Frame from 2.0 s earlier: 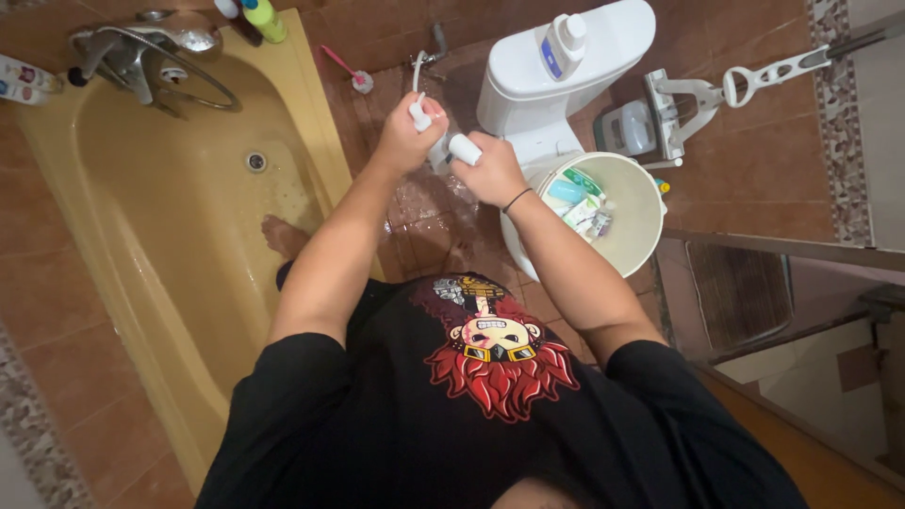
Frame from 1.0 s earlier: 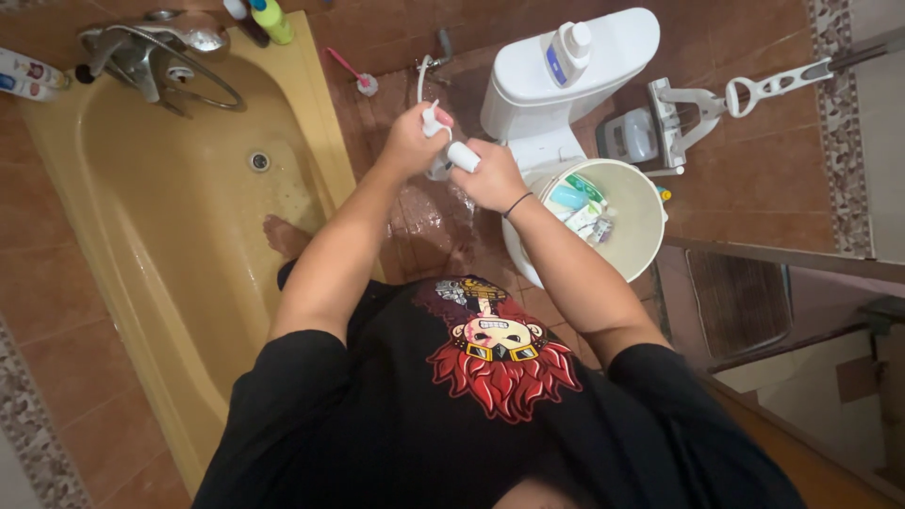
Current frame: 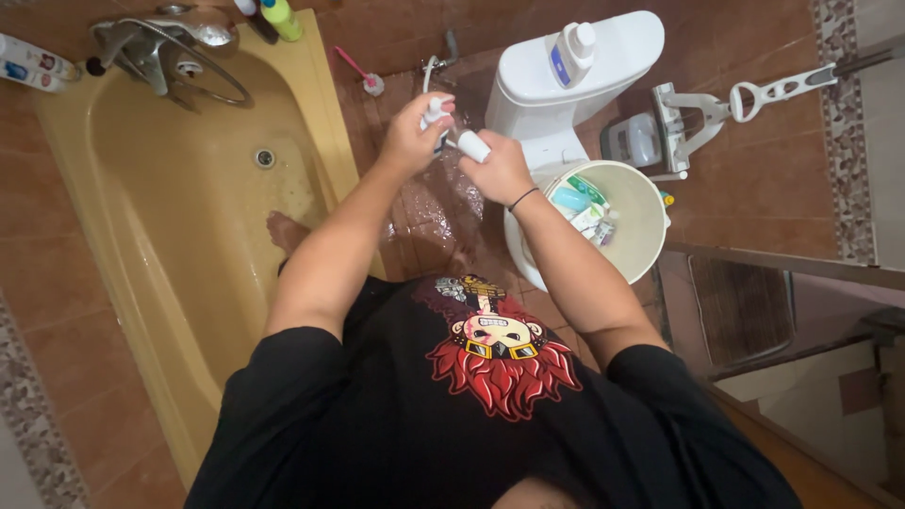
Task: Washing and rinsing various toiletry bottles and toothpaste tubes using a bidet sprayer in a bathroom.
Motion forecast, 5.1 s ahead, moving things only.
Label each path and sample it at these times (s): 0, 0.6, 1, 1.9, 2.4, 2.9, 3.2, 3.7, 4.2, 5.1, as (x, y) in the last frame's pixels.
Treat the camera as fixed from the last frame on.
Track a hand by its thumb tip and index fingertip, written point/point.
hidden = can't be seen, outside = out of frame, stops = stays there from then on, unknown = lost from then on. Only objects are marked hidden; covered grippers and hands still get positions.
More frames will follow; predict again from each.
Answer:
white bidet sprayer: (474, 146) (467, 148) (471, 143) (467, 146) (475, 144) (479, 155) (486, 174) (495, 183) (494, 184) (507, 205)
white pump bottle: (440, 127) (439, 138) (444, 122) (444, 125) (446, 131) (440, 130) (399, 98) hidden hidden (206, 14)
left hand: (450, 118)/(449, 99) (457, 125)/(450, 114) (454, 120)/(458, 96) (454, 119)/(458, 97) (451, 119)/(454, 95) (441, 118)/(441, 93) (411, 83)/(406, 57) unknown
right hand: (463, 158)/(472, 155) (455, 160)/(463, 154) (462, 156)/(469, 152) (458, 155)/(468, 152) (463, 155)/(472, 152) (467, 168)/(477, 157) (475, 185)/(484, 178) (483, 192)/(489, 184) (482, 197)/(490, 185) (496, 213)/(498, 200)

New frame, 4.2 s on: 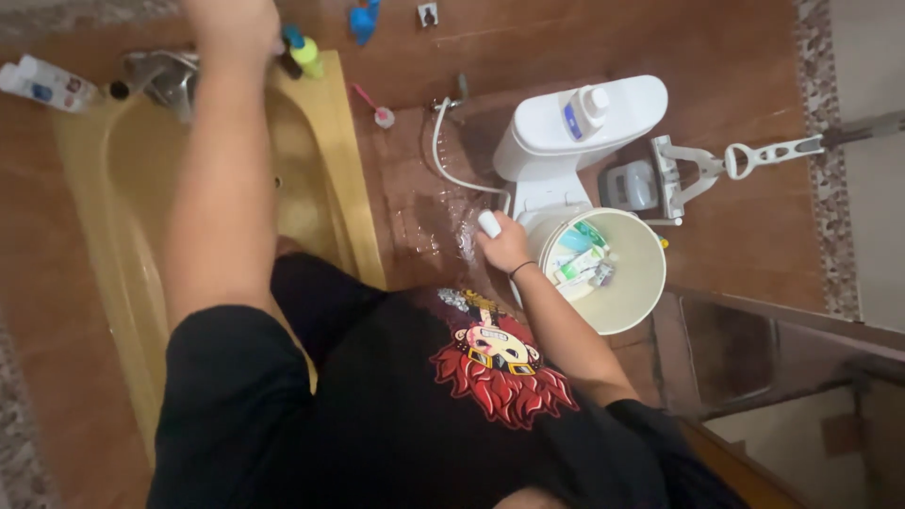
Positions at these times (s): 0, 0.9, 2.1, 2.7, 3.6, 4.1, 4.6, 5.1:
white bidet sprayer: (489, 223) (499, 244) (496, 238) (493, 242) (495, 220) (469, 209) (462, 254) (449, 256)
white pump bottle: hidden (277, 57) outside outside (372, 38) stops
right hand: (477, 234)/(485, 224) (489, 251)/(491, 239) (487, 246)/(488, 234) (484, 252)/(487, 242) (483, 224)/(485, 214) (471, 183)/(483, 185) (405, 31)/(428, 12) unknown

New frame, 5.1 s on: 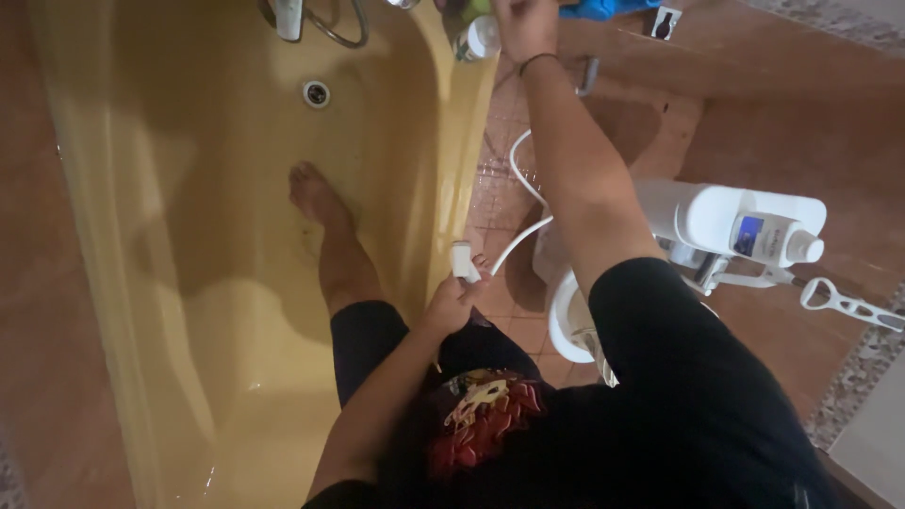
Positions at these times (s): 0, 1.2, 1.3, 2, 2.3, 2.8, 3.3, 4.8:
white bidet sprayer: (462, 263) (465, 256) (471, 258) (485, 275) (503, 293) (486, 298) (488, 274) (485, 261)
blue bottle with white cap: (594, 310) (594, 310) (594, 310) (594, 310) (594, 310) (589, 305) (592, 303) (530, 203)
left hand: (483, 283)/(483, 266) (484, 280)/(479, 280) (483, 283)/(481, 283) (470, 283)/(471, 297) (491, 295)/(485, 310) (476, 306)/(468, 316) (472, 281)/(477, 299) (463, 261)/(475, 291)

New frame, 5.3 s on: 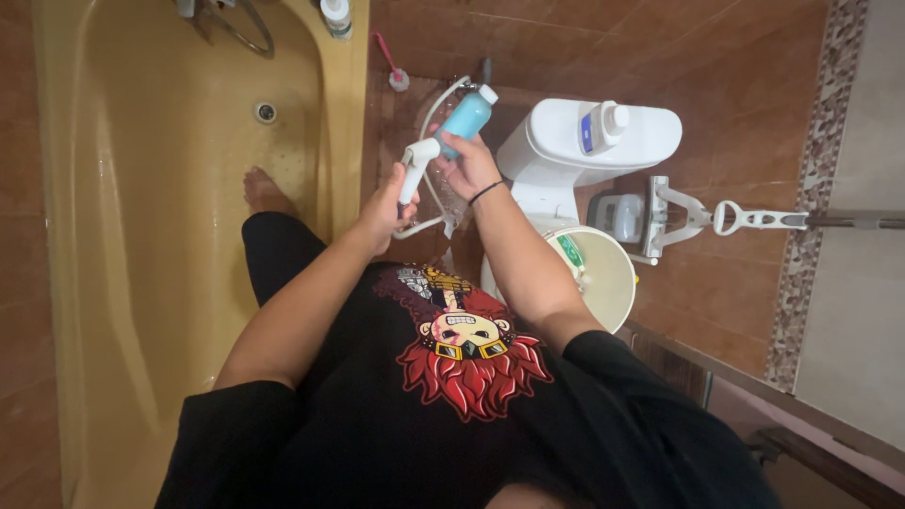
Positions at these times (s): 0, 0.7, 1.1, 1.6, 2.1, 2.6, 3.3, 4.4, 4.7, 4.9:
white bidet sprayer: (416, 165) (417, 161) (422, 154) stops
blue bottle with white cap: (465, 120) (452, 145) (451, 149) (450, 148) (449, 149) (447, 155) (449, 165) stops
left hand: (394, 166)/(415, 199) (393, 161)/(417, 188) (400, 154)/(423, 178) (400, 150)/(424, 181) (399, 150)/(430, 169) (397, 151)/(428, 173) (402, 150)/(423, 184) stops
right hand: (448, 132)/(451, 117) (448, 139)/(444, 129) (454, 129)/(446, 122) (456, 133)/(446, 114) (455, 126)/(436, 124) (446, 135)/(436, 122) (433, 153)/(436, 127) (442, 133)/(439, 124) (447, 134)/(442, 127) (451, 135)/(446, 125)

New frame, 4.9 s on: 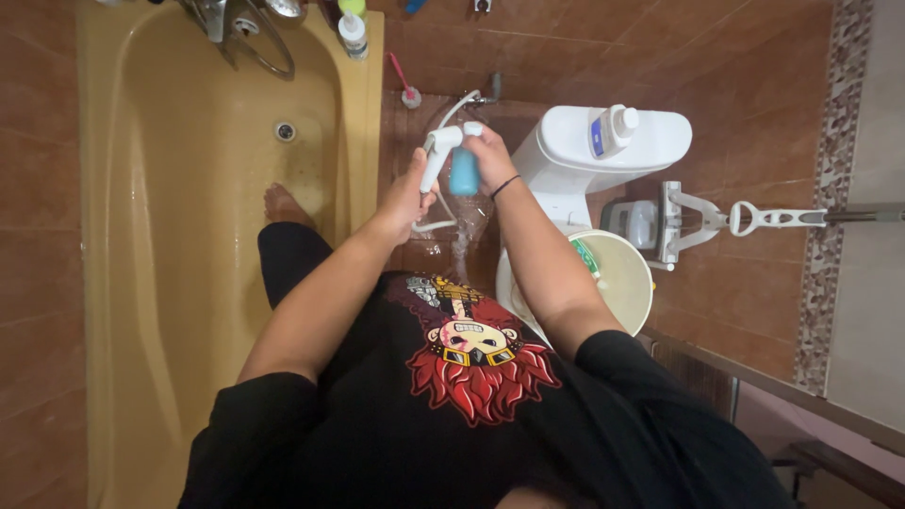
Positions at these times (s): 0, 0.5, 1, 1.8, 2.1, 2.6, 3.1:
right hand: (463, 137)/(458, 127) (467, 133)/(465, 127) (467, 133)/(463, 121) (461, 130)/(459, 130) (460, 133)/(457, 127) (478, 107)/(458, 119) (455, 123)/(450, 124)

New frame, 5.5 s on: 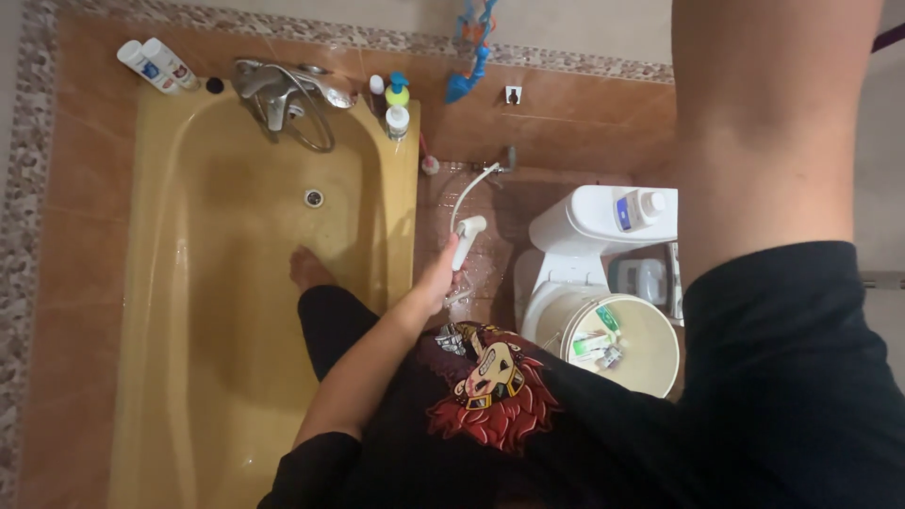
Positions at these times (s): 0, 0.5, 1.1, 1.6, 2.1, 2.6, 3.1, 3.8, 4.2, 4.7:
white bidet sprayer: (467, 238) (464, 242) (455, 244) (488, 264) (509, 268) (515, 270) (532, 271) (546, 248) (516, 249) (506, 264)
white and green tube: (591, 344) (591, 344) (591, 344) (591, 344) (591, 344) (581, 336) (553, 333) stops
red and white toothpaste tube: hidden hidden hidden hidden hidden hidden (603, 342) (589, 345) (580, 337) (580, 337)
left hand: (452, 238)/(465, 267) (450, 242)/(463, 271) (439, 239)/(450, 270) (474, 255)/(477, 285) (497, 261)/(497, 292) (505, 262)/(505, 293) (523, 262)/(523, 287) (534, 241)/(535, 272) (504, 236)/(507, 262) (498, 254)/(493, 282)

